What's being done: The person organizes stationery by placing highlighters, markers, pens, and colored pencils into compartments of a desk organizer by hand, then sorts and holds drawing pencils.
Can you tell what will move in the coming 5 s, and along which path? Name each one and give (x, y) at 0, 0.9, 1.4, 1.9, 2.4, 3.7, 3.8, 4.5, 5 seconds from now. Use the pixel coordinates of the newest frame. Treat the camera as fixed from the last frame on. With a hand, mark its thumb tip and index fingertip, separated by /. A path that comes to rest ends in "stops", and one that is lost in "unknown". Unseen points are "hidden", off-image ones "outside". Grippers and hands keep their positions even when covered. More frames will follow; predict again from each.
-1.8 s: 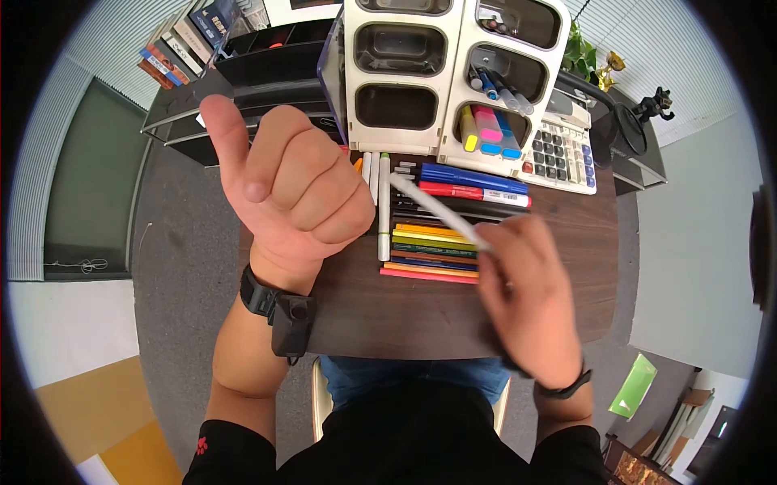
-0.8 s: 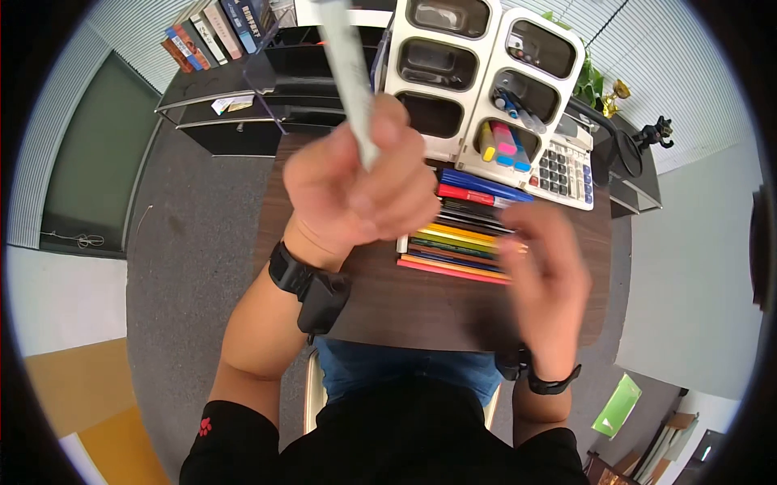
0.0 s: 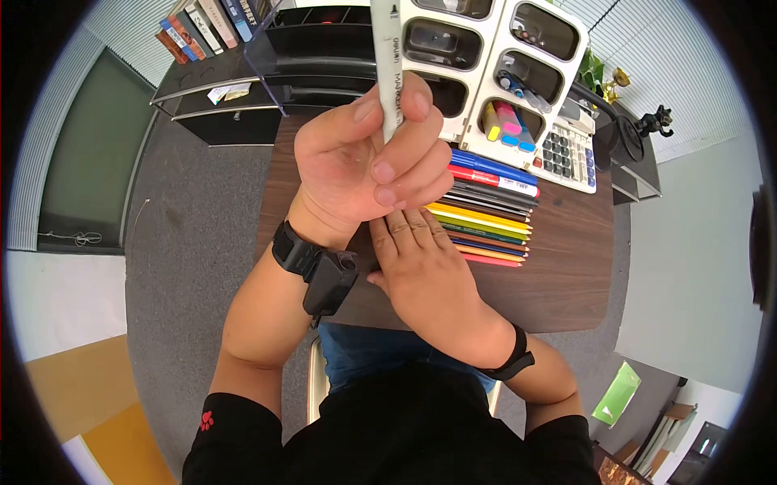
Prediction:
white marker with blue end: (388, 58) (412, 46) (405, 49) (407, 55) (453, 83) outside outside (449, 6) (423, 1)
white marker with green band: hidden (410, 226) (420, 227) (562, 25) (470, 7) hidden hidden hidden hidden
left hand: (372, 104)/(414, 111) (383, 109)/(438, 119) (380, 111)/(431, 121) (373, 116)/(427, 124) (419, 92)/(470, 111) (428, 89)/(469, 126) (429, 89)/(468, 125) (442, 106)/(473, 130) (447, 108)/(475, 132)
right hand: (379, 272)/(384, 219) (422, 316)/(413, 291) (442, 301)/(433, 281) (599, 54)/(605, 19) (500, 14)/outside (467, 4)/outside (461, 11)/outside (463, 23)/outside (428, 13)/outside

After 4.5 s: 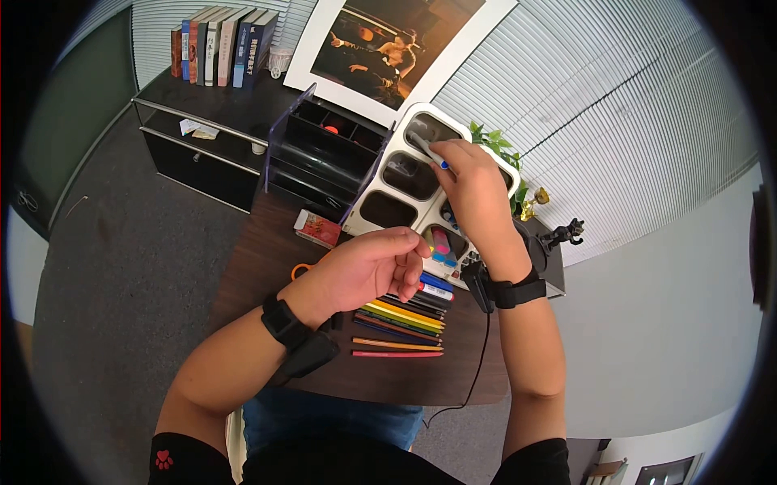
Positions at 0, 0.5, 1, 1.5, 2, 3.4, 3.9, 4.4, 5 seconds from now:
white marker with blue end: (431, 153) (417, 145) stops
pair of white pens with black caps: (335, 313) (335, 313) (335, 313) (335, 313) (338, 290) (448, 152) (426, 167) stops
left hand: (409, 233)/(425, 254) (411, 236)/(427, 255) (413, 242)/(427, 257) (392, 220)/(413, 244) (343, 174)/(366, 222) (361, 188)/(376, 220) (368, 194)/(380, 224) stops
right hand: (436, 169)/(437, 151) (416, 157)/(418, 139) (430, 153)/(425, 133) (445, 185)/(449, 153) (343, 326)/(335, 314) (441, 161)/(453, 145) (425, 172)/(428, 148) (435, 170)/(432, 144) (427, 178)/(427, 156)

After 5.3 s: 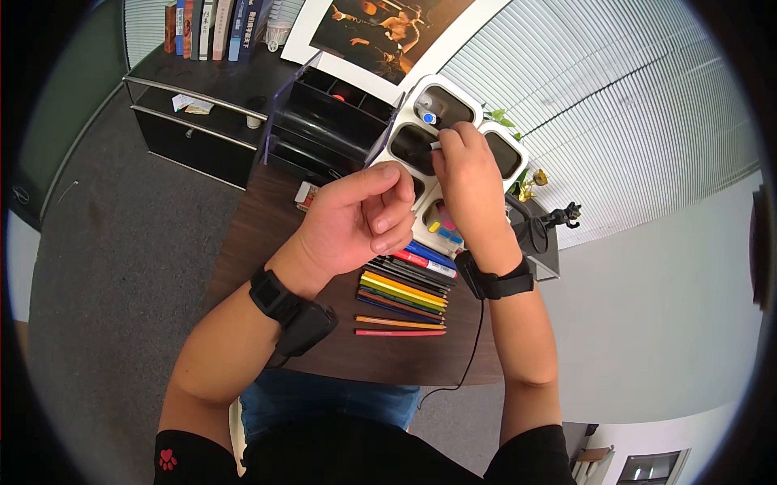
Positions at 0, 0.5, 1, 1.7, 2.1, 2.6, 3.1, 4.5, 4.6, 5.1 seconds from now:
white marker with green band: hidden hidden hidden (527, 185) (466, 214) (456, 193) (461, 206) (324, 68) stops
pair of white pens with black caps: (436, 145) (462, 125) (477, 147) (510, 199) (460, 261) (449, 228) (449, 234) hidden hidden hidden
right hand: (440, 158)/(446, 144) (455, 135)/(463, 124) (426, 137)/(437, 106) (548, 193)/(546, 169) (488, 232)/(481, 205) (468, 219)/(471, 189) (467, 212)/(462, 193) (372, 46)/(380, 30) (412, 64)/(412, 49) (437, 114)/(439, 98)

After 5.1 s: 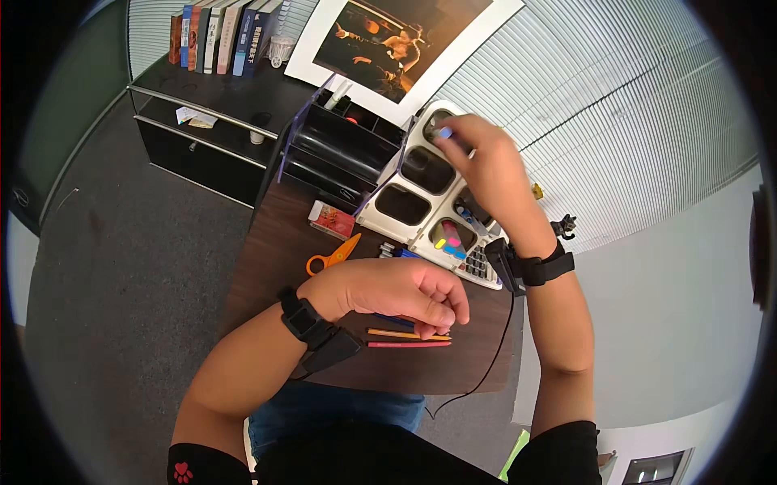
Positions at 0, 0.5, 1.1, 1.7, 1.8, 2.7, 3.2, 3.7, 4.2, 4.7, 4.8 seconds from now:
white marker with blue end: (442, 133) (534, 164) (553, 239) (533, 239) stops
red and white marker: (432, 277) (432, 277) (432, 277) (432, 277) (432, 277) (436, 273) (580, 260) (550, 257) (548, 250) stops
blue marker: (436, 268) (436, 268) (436, 268) (436, 268) (436, 268) (436, 268) (436, 268) (436, 268) (436, 268) (434, 266) (455, 265)
left hand: (453, 321)/(459, 323) (454, 327)/(459, 327) (454, 328)/(460, 327) (454, 276)/(448, 289) (435, 237)/(444, 256) (433, 227)/(431, 239) (436, 225)/(427, 237) (435, 228)/(429, 240) (437, 231)/(434, 244) stops
right hand: (448, 142)/(449, 127) (587, 155)/(578, 147) (579, 226)/(580, 223) (553, 247)/(552, 241) (518, 268)/(516, 261) (464, 287)/(466, 275) (586, 276)/(579, 270) (559, 262)/(561, 256) (495, 272)/(496, 263) (468, 283)/(471, 275) (487, 277)/(489, 268)

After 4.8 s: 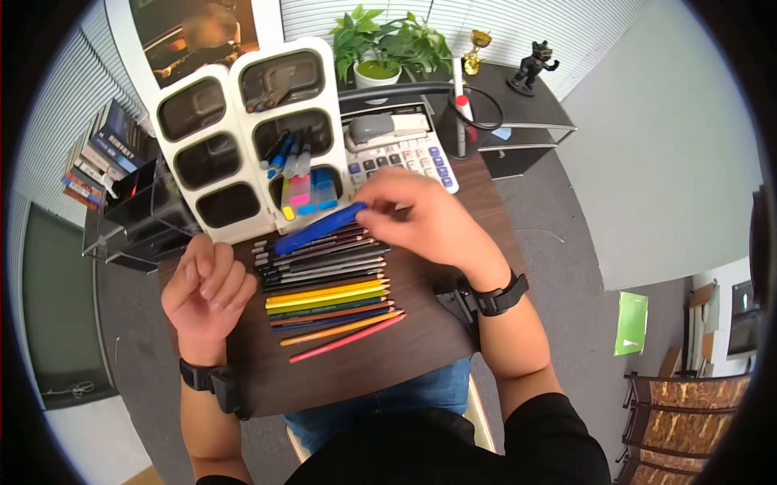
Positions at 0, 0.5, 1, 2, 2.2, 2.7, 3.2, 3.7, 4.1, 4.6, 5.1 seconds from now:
blue marker: (321, 228) (521, 114) (483, 121) (482, 108) stops
black marker: (331, 255) (331, 255) (331, 255) (331, 255) (331, 255) (326, 259) (355, 219) (509, 118) hidden hidden hidden
right hand: (375, 216)/(371, 201) (540, 114)/(554, 106) (469, 127)/(487, 101) (492, 84)/(501, 71) (506, 117)/(506, 106) (368, 248)/(374, 236) (391, 206)/(392, 194) (549, 115)/(547, 118) (510, 118)/(507, 109) (357, 349)/(357, 338) (351, 342)/(350, 338)

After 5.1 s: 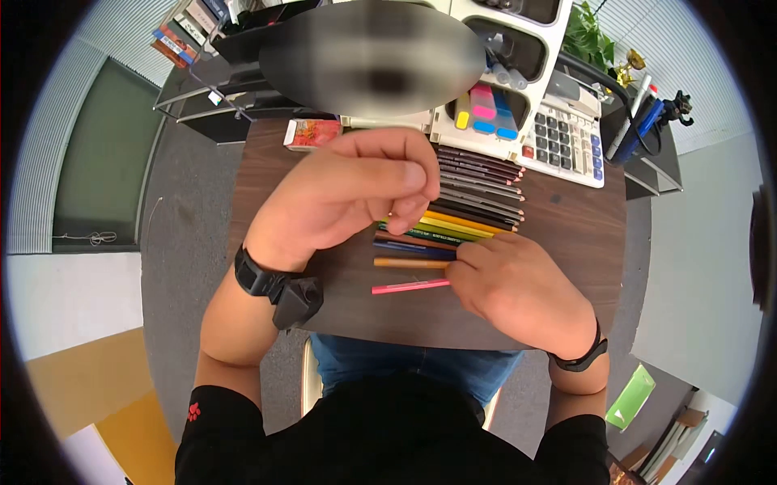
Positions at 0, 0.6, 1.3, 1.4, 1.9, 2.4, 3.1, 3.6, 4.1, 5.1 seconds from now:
pink colored pencil: (433, 284) (481, 102) (500, 135) (464, 99) (444, 73) (499, 148) (513, 189) (515, 186) (411, 73) (397, 85)
orange colored pencil: (431, 264) (431, 264) (435, 262) (436, 262) (439, 260) (505, 185) (511, 191) (511, 191) (424, 91) (417, 89)
dark blue colored pencil: (427, 252) (427, 252) (427, 252) (427, 252) (427, 252) (427, 252) (427, 252) (427, 252) (435, 259) (591, 197)
left hand: (420, 171)/(424, 189) (443, 189)/(449, 210) (472, 263)/(486, 269) (463, 220)/(484, 239) (445, 176)/(470, 189) (467, 226)/(483, 226) (470, 293)/(503, 256) (471, 287)/(505, 252) (454, 178)/(466, 189) (454, 188)/(473, 186)
right hand: (474, 288)/(476, 283) (592, 219)/(616, 203) (463, 281)/(454, 275) (474, 275)/(467, 270) (483, 277)/(489, 271) (565, 194)/(569, 163) (538, 192)/(534, 195) (529, 196)/(525, 197) (500, 257)/(510, 247) (638, 220)/(638, 207)

